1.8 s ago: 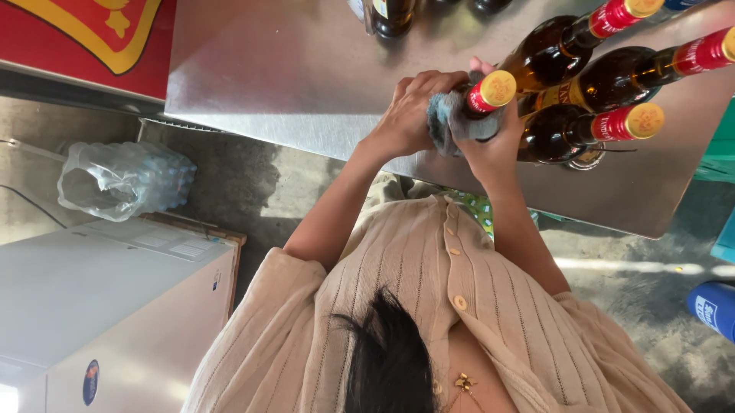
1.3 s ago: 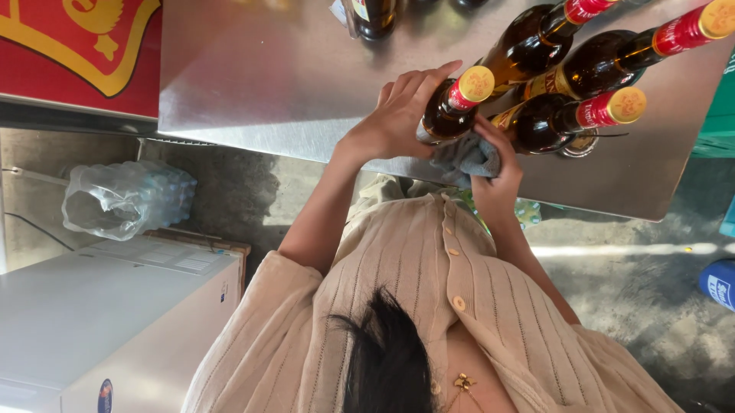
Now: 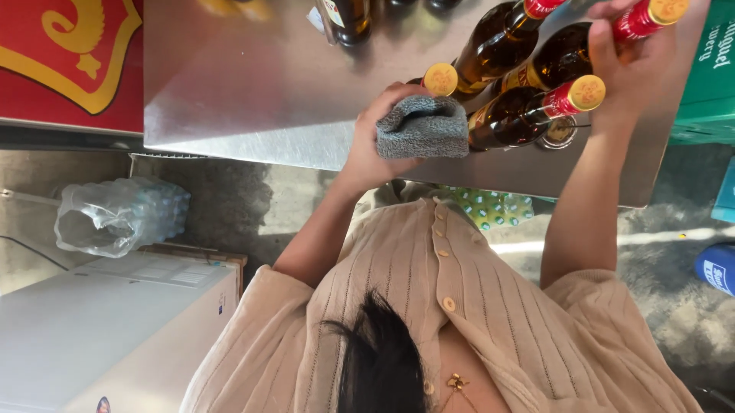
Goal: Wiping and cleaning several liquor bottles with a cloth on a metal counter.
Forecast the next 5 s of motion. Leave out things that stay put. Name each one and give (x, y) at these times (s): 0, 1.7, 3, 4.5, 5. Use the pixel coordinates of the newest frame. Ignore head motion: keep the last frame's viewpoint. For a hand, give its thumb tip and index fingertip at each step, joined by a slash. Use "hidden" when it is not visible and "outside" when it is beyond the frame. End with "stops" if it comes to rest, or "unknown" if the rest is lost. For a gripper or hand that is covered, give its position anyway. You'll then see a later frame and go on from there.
blue-gray cloth: (423, 127) (420, 138) (428, 133) (437, 131) (441, 130)
amber liquor bottle with gold cap: (425, 87) (435, 98) (450, 99) (457, 95) (460, 92)
amber liquor bottle with gold cap: (565, 57) outside stops
amber liquor bottle with gold cap: (511, 118) (511, 118) (623, 50) outside outside
left hand: (426, 155)/(429, 96) (439, 136)/(430, 106) (452, 126)/(444, 75) (463, 127)/(455, 76) (467, 131)/(456, 75)
right hand: (583, 38)/(613, 11) outside outside/(668, 3) unknown

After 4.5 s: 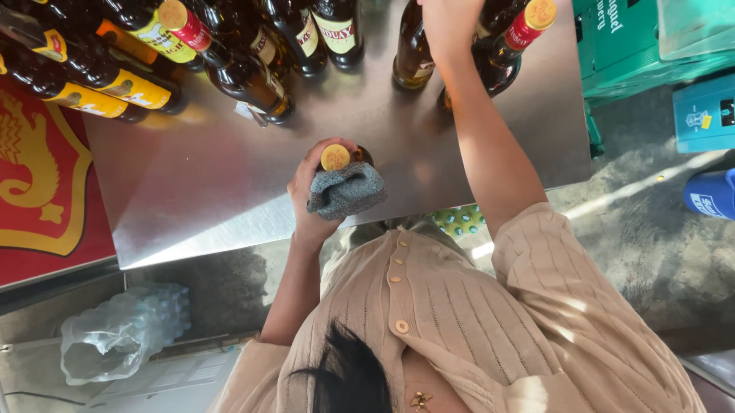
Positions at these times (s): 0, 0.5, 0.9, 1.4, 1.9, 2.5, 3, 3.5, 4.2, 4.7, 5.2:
blue-gray cloth: (346, 192) (348, 190) (347, 190) (309, 196) (296, 198) (321, 191) (310, 197) (319, 191) (341, 174) (353, 154) (356, 171)
amber liquor bottle with gold cap: (348, 158) (349, 155) (352, 155) (346, 163) (394, 184) (579, 159) (550, 83) (531, 75) (502, 105) stops
amber liquor bottle with gold cap: (245, 78) (245, 78) (245, 78) (245, 78) (245, 78) (245, 78) (245, 78) (245, 78) (245, 78) (245, 78) (264, 104)
left hand: (369, 179)/(342, 143) (372, 182)/(342, 143) (373, 182)/(341, 136) (332, 175)/(307, 142) (305, 175)/(285, 154) (332, 169)/(319, 148) (323, 174)/(309, 156) (331, 169)/(317, 150) (352, 173)/(343, 142) (356, 182)/(326, 125) (228, 38)/(223, 64)

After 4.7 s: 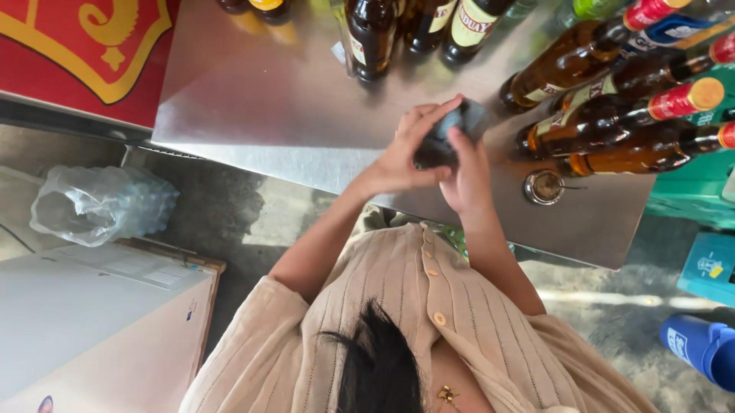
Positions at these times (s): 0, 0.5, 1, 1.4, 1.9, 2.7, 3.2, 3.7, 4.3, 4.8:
blue-gray cloth: (450, 133) (440, 152) (456, 154) (477, 157) (448, 157) (444, 163) (441, 166) (454, 156) (464, 145) (471, 137)
amber liquor bottle with gold cap: (371, 34) (380, 53) (387, 82) (410, 115) (426, 117) (430, 123) (419, 138) (425, 145) (437, 172) (441, 145)
left hand: (442, 160)/(445, 94) outside (404, 45)/(396, 59) (437, 98)/(426, 107) (452, 102)/(440, 111) (459, 107)/(445, 115) (447, 120)/(438, 127) (430, 109)/(422, 122) (460, 155)/(440, 150) (438, 105)/(428, 122)
right hand: (455, 134)/(454, 105) (469, 139)/(445, 121) (487, 153)/(474, 136) (511, 161)/(493, 135) (479, 134)/(451, 120) (444, 128)/(433, 115) (444, 137)/(427, 130) (456, 177)/(458, 135) (464, 139)/(430, 142) (486, 147)/(474, 130)

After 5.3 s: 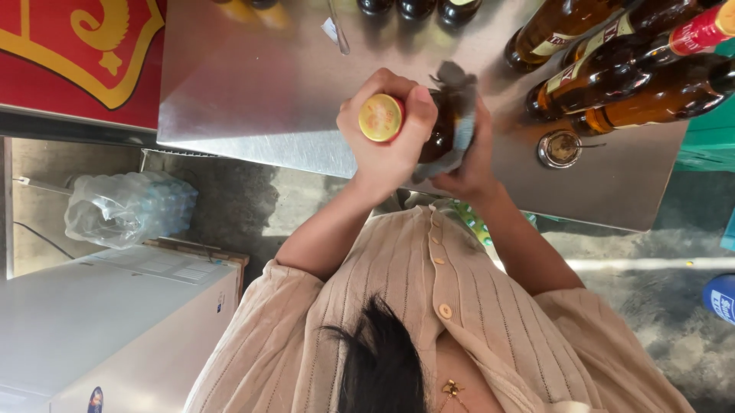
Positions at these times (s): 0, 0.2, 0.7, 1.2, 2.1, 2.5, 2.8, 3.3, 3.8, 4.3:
blue-gray cloth: (457, 124) (442, 121) (468, 134) (477, 131) (471, 130) (447, 119) (468, 119) (465, 149) (541, 144) (513, 127)
amber liquor bottle with gold cap: (427, 126) (413, 125) (429, 122) (444, 126) (442, 125) (414, 124) (436, 123) (436, 122) (442, 101) (451, 101)
left hand: (426, 91)/(417, 102) (426, 94)/(416, 108) (409, 93)/(400, 110) (429, 89)/(412, 98) (436, 92)/(426, 104) (431, 90)/(422, 99) (419, 98)/(412, 108) (434, 83)/(422, 96) (474, 81)/(457, 93) (483, 82)/(465, 94)
right hand: (429, 163)/(470, 89) (406, 173)/(440, 101) (491, 113)/(462, 100) (504, 108)/(467, 91) (452, 162)/(472, 100) (431, 154)/(457, 100) (432, 163)/(481, 104) (477, 123)/(461, 130) (562, 136)/(533, 120) (530, 113)/(514, 93)

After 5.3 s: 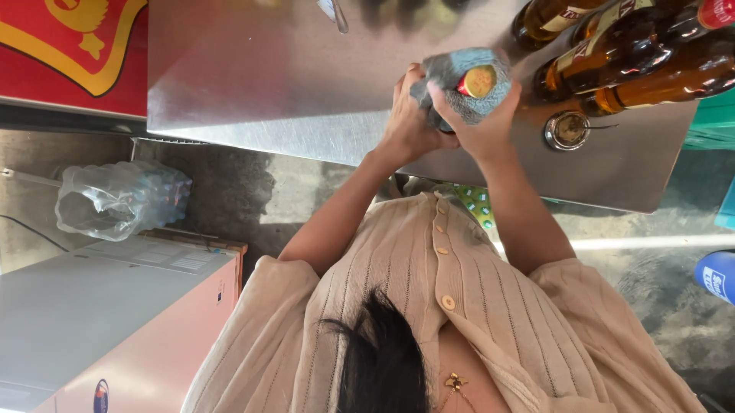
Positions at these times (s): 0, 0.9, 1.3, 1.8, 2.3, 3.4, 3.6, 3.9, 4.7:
blue-gray cloth: (457, 83) (468, 92) (543, 76) (532, 70) (471, 85) (520, 83) (538, 130) (514, 180) (504, 175)
amber liquor bottle with gold cap: (462, 94) (447, 114) (453, 103) (451, 99) (457, 100) (455, 102) (466, 98) (497, 86) (584, 40)
left hand: (460, 142)/(438, 70) (459, 140)/(446, 69) (464, 131)/(437, 67) (462, 124)/(437, 67) (460, 132)/(438, 68) (458, 134)/(441, 68) (498, 129)/(491, 78) (537, 72)/(514, 73) (637, 26)/(629, 8)
right hand: (427, 108)/(453, 71) (495, 106)/(462, 54) (569, 63)/(535, 40) (554, 68)/(518, 34) (438, 86)/(470, 56) (522, 75)/(524, 54) (551, 120)/(540, 100) (529, 171)/(523, 152) (520, 171)/(511, 150)

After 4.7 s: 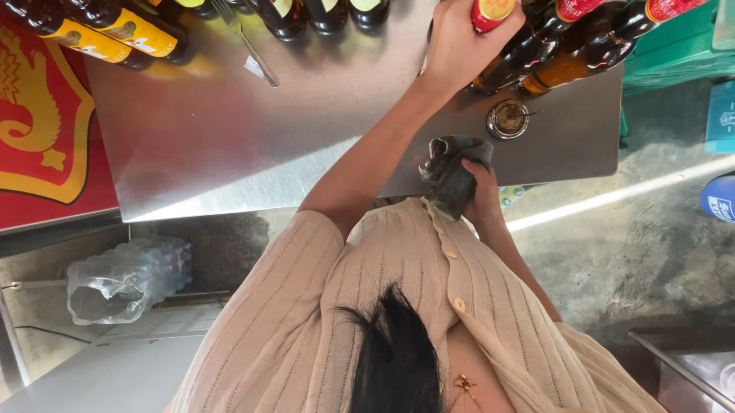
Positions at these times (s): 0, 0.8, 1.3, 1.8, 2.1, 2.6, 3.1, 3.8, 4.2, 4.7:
blue-gray cloth: (455, 170) (416, 126) (419, 140) (429, 147) (428, 159) (429, 146) (440, 157) (475, 189) (445, 123) hidden
amber liquor bottle with gold cap: (473, 37) (449, 57) stops
amber liquor bottle with gold cap: (369, 13) hidden hidden hidden (362, 100) (362, 100) (345, 121) (345, 121) (350, 101) (359, 115)
right hand: (468, 162)/(455, 144) (441, 127)/(429, 83) (441, 139)/(425, 99) (482, 120)/(430, 100) (472, 135)/(428, 112) (444, 136)/(420, 111) (456, 162)/(454, 133) (510, 184)/(474, 172) (505, 96)/(440, 77) (386, 91)/(371, 89)

